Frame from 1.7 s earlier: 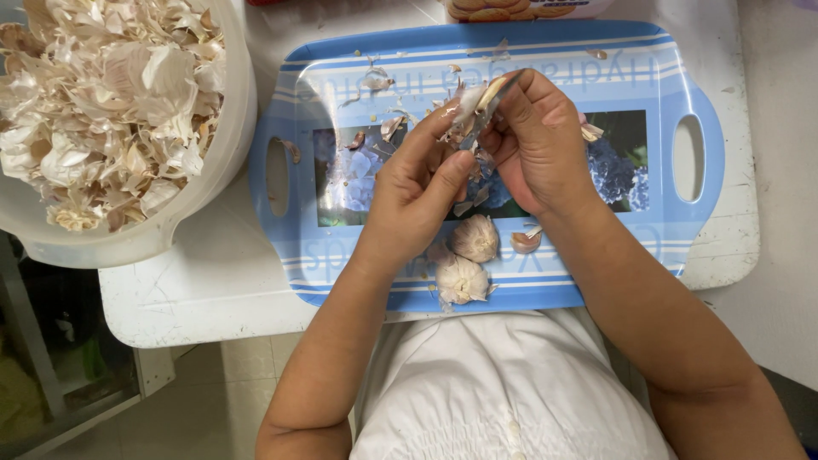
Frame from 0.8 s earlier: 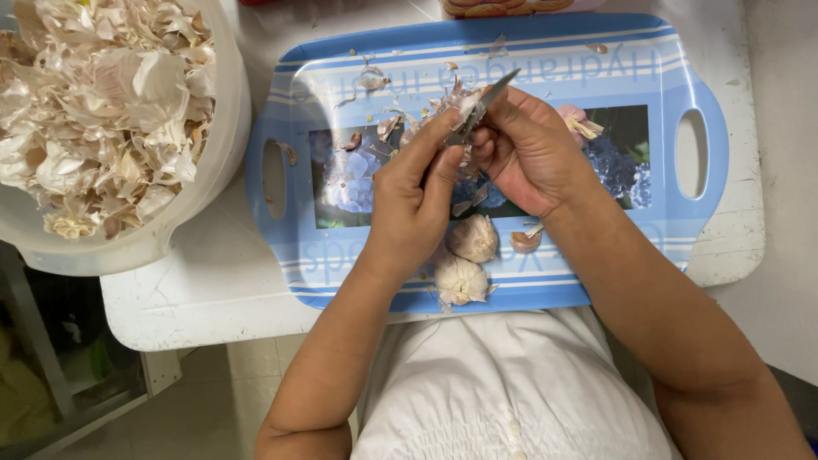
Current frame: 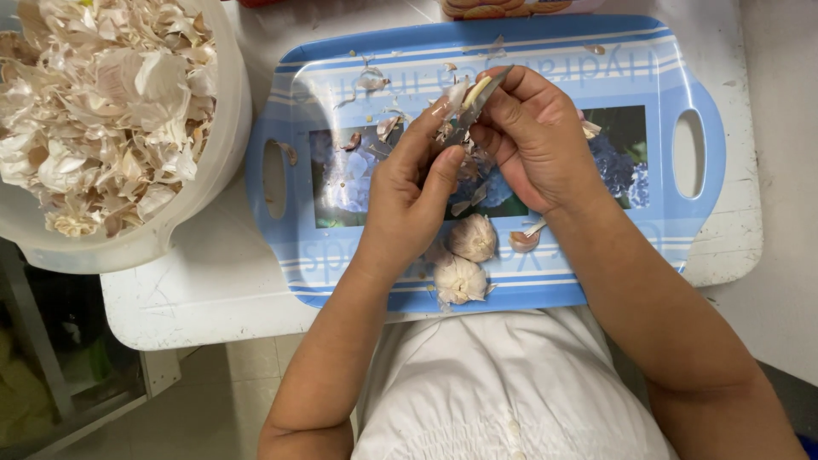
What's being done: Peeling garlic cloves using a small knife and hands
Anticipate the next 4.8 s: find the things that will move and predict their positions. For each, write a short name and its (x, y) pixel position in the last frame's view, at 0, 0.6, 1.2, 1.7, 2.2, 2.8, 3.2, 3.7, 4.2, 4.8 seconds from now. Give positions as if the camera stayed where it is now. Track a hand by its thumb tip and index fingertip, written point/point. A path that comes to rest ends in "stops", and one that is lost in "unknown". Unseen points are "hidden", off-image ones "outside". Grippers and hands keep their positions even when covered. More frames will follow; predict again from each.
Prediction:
small paring knife: (454, 135) (435, 126) (441, 124) (453, 138) (436, 130) (447, 130) (465, 147) (465, 142) (431, 126) (437, 130)
slender garlic clove: (476, 93) (473, 98) (473, 99) (471, 100) (469, 100) (480, 103) (488, 101) (489, 103) (490, 89) (489, 79)
left hand: (456, 153)/(451, 101) (438, 143)/(434, 98) (443, 144)/(432, 88) (456, 154)/(454, 104) (433, 140)/(436, 94) (446, 151)/(448, 99) (465, 163)/(462, 106) (462, 161)/(466, 115) (435, 145)/(431, 96) (436, 143)/(433, 94)
right hand: (486, 91)/(487, 84) (483, 94)/(482, 87) (472, 111)/(475, 78) (465, 117)/(478, 99) (466, 106)/(476, 98) (472, 115)/(489, 97) (482, 111)/(489, 91) (485, 105)/(487, 89) (490, 96)/(488, 75) (496, 91)/(501, 63)

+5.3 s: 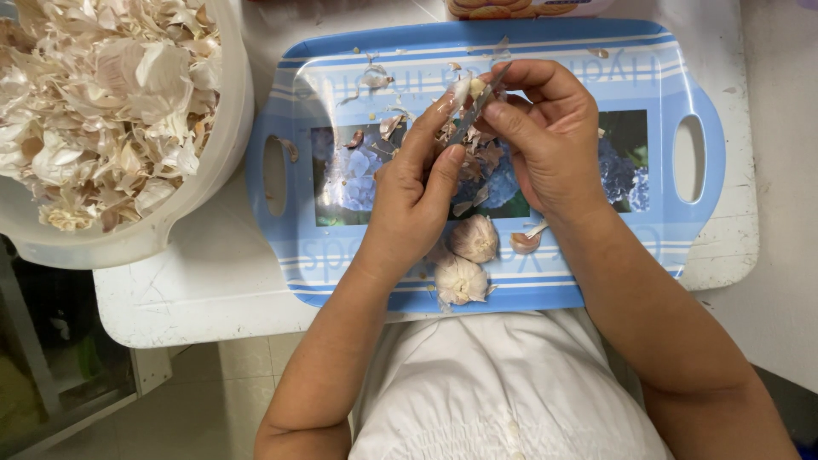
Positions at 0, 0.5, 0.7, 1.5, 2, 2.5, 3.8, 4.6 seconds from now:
right hand: (485, 111)/(502, 76) (483, 107)/(502, 73) (481, 112)/(504, 76) (498, 94)/(507, 61) stops

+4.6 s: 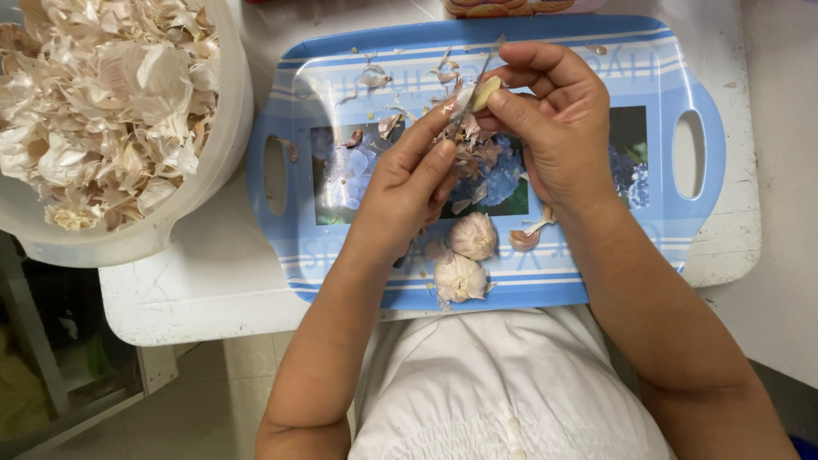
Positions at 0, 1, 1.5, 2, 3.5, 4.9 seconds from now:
left hand: (451, 145)/(460, 100) (440, 138)/(441, 88) (457, 150)/(449, 95) (462, 151)/(467, 102) (453, 148)/(448, 95) (453, 148)/(459, 98)

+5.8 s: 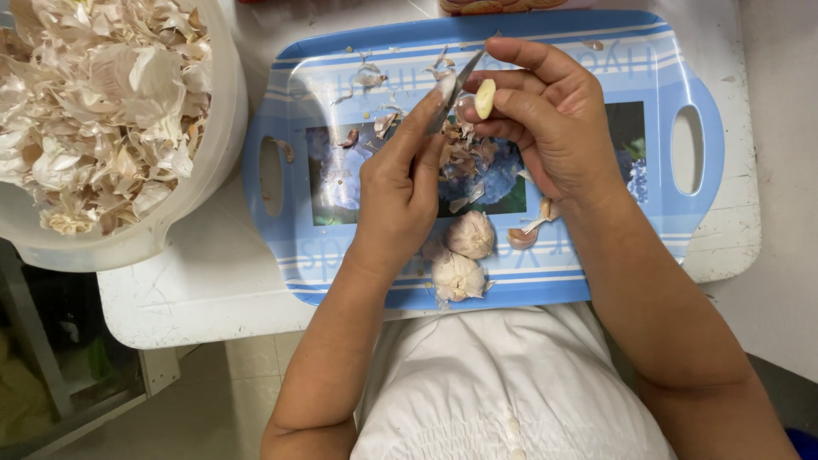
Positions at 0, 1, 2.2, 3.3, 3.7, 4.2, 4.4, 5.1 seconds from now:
small paring knife: (433, 126) (422, 128) (428, 135) (453, 156) (441, 132) (432, 114) (459, 106) (511, 77)
plump garlic clove: (521, 236) (521, 236) (521, 236) (479, 114) (459, 85) (453, 79) (484, 76) (533, 62)
left hand: (438, 143)/(443, 95) (430, 141)/(428, 88) (437, 148)/(404, 84) (451, 168)/(458, 113) (442, 150)/(439, 93) (438, 125)/(434, 77) (470, 114)/(470, 75) (520, 88)/(527, 56)
right hand: (490, 92)/(489, 48) (492, 87)/(496, 44) (551, 211)/(532, 183) (487, 128)/(479, 99) (461, 99)/(452, 68) (448, 83)/(447, 55) (479, 79)/(483, 54) (544, 71)/(548, 50)

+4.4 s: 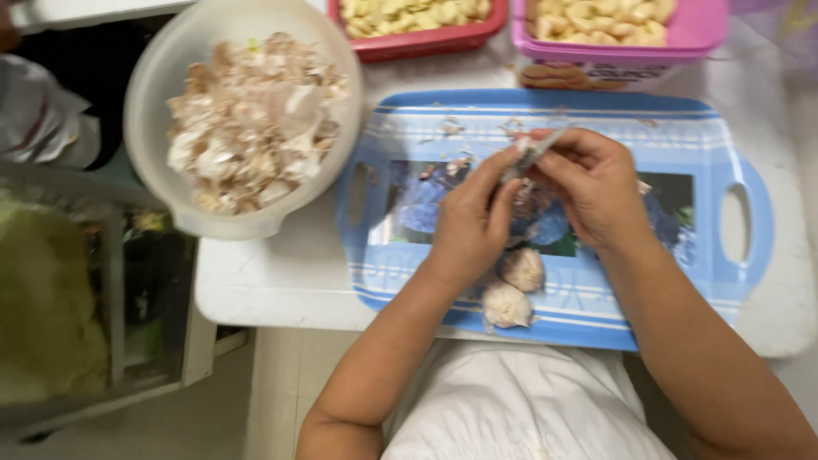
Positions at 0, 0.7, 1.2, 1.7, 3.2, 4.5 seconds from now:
small paring knife: (511, 172) (555, 152) (522, 173) (461, 166) (487, 184) (461, 178)
plump garlic clove: (532, 148) (574, 139) (539, 161) (519, 167) (505, 170) (510, 164)
left hand: (519, 180)/(522, 149) (563, 162)/(570, 137) (530, 182)/(537, 154) (458, 169)/(460, 148) (488, 193)/(493, 157) (463, 189)/(467, 151)
right hand: (529, 151)/(533, 132) (584, 148)/(587, 131) (540, 166)/(546, 145) (530, 175)/(530, 157) (508, 173)/(514, 155) (523, 158)/(509, 148)

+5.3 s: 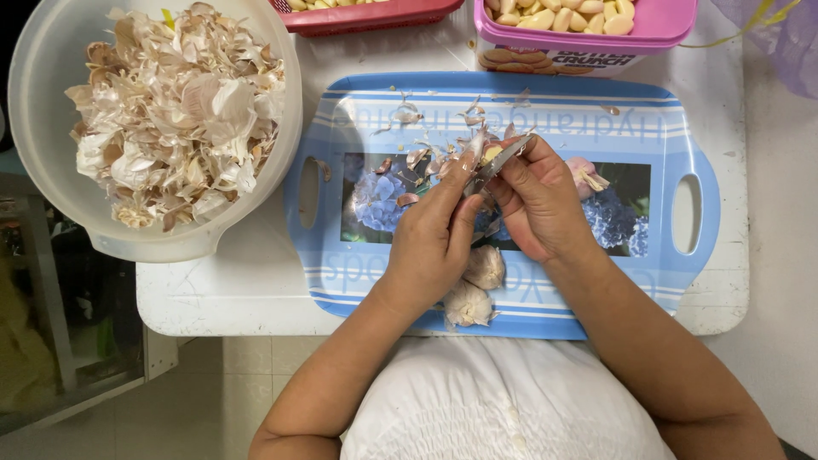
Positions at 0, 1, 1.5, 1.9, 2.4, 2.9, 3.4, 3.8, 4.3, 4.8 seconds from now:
small paring knife: (478, 183) (466, 178) (454, 177) (473, 182) (458, 176) (437, 166) (477, 191) (426, 163) (485, 185) (478, 192)
plump garlic clove: (493, 155) (498, 163) (482, 157) (498, 163) (517, 147) (509, 146) (502, 155) (509, 150) (504, 156) (501, 152)
left hand: (477, 197)/(476, 149) (460, 190)/(473, 154) (457, 192)/(458, 153) (475, 194)/(479, 159) (461, 190)/(461, 153) (442, 185)/(442, 145) (476, 208)/(489, 160) (437, 182)/(436, 138) (466, 208)/(489, 163) (468, 209)/(484, 159)
right hand: (503, 154)/(504, 149) (511, 163)/(514, 156) (483, 176)/(514, 139) (488, 167)/(502, 147) (509, 155)/(516, 132) (510, 162)/(537, 93) (499, 179)/(543, 89) (508, 167)/(550, 87) (499, 175)/(541, 91) (498, 173)/(543, 88)

